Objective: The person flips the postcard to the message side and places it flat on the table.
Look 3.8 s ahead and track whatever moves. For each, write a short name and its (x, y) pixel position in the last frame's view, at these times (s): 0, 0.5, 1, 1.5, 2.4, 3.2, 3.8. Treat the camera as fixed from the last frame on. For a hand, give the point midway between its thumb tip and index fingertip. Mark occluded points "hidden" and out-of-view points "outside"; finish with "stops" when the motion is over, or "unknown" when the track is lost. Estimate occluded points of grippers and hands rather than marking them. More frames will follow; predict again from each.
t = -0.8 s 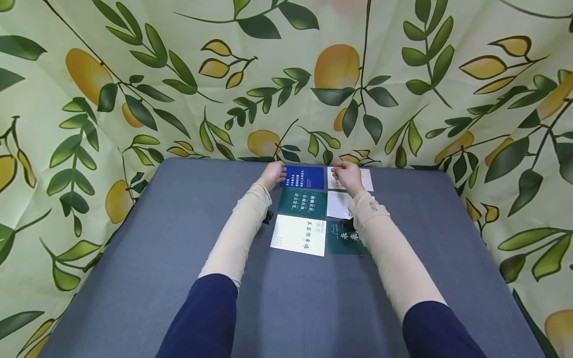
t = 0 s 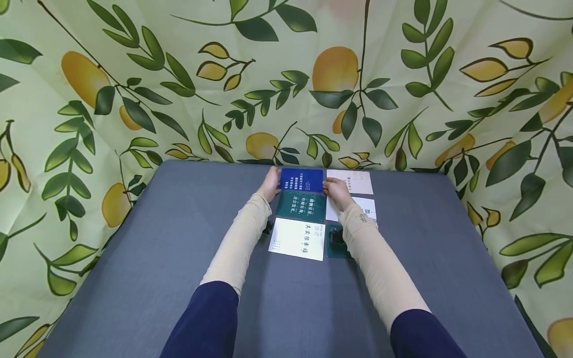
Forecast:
blue postcard: (301, 180) (301, 180) (303, 175) (302, 169) (299, 179) stops
right hand: (329, 181) (328, 181) (331, 175) (329, 168) (323, 180) (319, 190) (322, 185)

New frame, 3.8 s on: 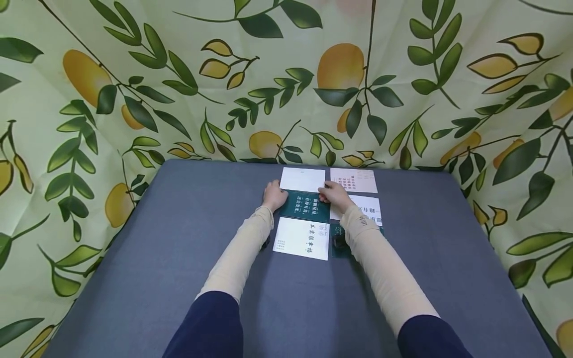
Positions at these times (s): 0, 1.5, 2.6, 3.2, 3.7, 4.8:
left hand: (283, 186) (333, 168) stops
right hand: (325, 184) (383, 179) (387, 182) (387, 182) (388, 178) (388, 176)

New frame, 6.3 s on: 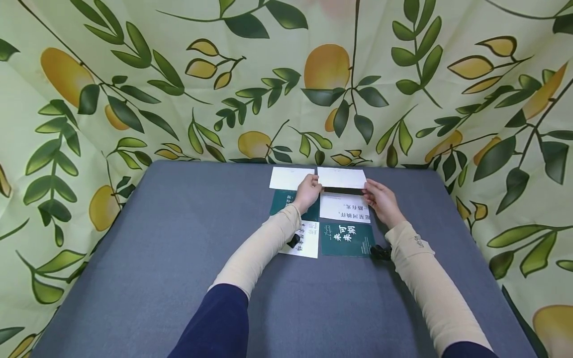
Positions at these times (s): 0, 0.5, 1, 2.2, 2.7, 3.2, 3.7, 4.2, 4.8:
left hand: (323, 181) (324, 183) (328, 188) (331, 193) (333, 190) (312, 186) (289, 187) (275, 189) (265, 187)
right hand: (371, 181) (369, 185) (366, 188) (362, 191) (365, 188) (344, 190) (319, 202) (316, 205) (320, 200)

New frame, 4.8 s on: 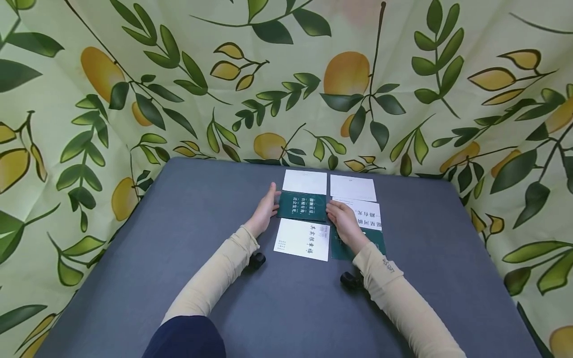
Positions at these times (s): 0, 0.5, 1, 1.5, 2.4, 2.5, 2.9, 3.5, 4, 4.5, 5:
dark green postcard with small text: (303, 206) (303, 201) (305, 195) (307, 191) (307, 197) (306, 199) (306, 204) stops
left hand: (280, 187) (278, 185) (282, 185) (284, 186) (287, 196) (287, 198) (286, 202) stops

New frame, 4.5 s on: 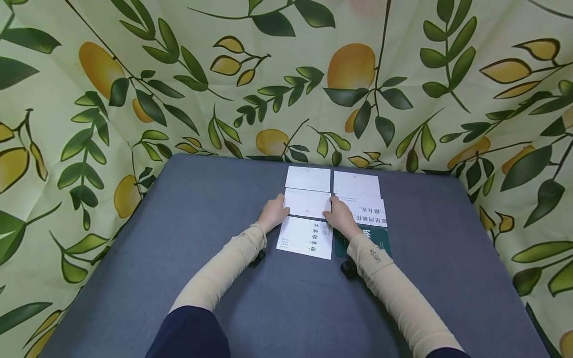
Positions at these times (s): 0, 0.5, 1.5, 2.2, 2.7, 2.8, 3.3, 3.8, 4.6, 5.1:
pale lavender postcard: (360, 211) (360, 211) (357, 209) (359, 211) (359, 210) (360, 207) (362, 199) (364, 197) (360, 189) (363, 192)
left hand: (288, 205) (288, 204) (338, 197) (338, 196) (336, 195) (336, 193) (338, 188) (339, 187) (341, 188) (342, 192)
right hand: (331, 206) (335, 199) (376, 206) (387, 208) (390, 204) (392, 202) (393, 196) (400, 195) (391, 202) (392, 203)

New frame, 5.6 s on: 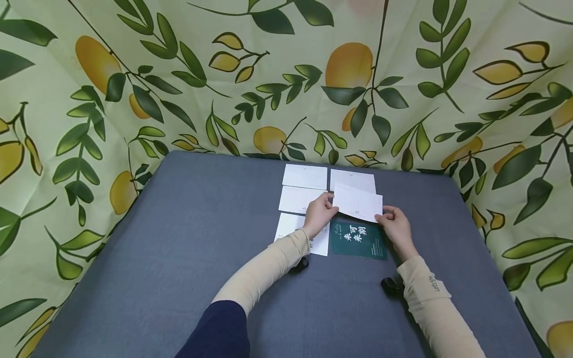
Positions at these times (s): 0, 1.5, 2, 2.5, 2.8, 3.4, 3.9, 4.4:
cream white postcard: (315, 241) (315, 241) (315, 241) (315, 241) (315, 241) (302, 236) (299, 236) (305, 231)
left hand: (340, 203) (341, 213) (339, 211) (325, 209) (307, 214) (289, 224) (283, 221) (282, 219)
right hand: (386, 212) (383, 214) (385, 213) (364, 215) (346, 221) (331, 232) (330, 232) (336, 225)

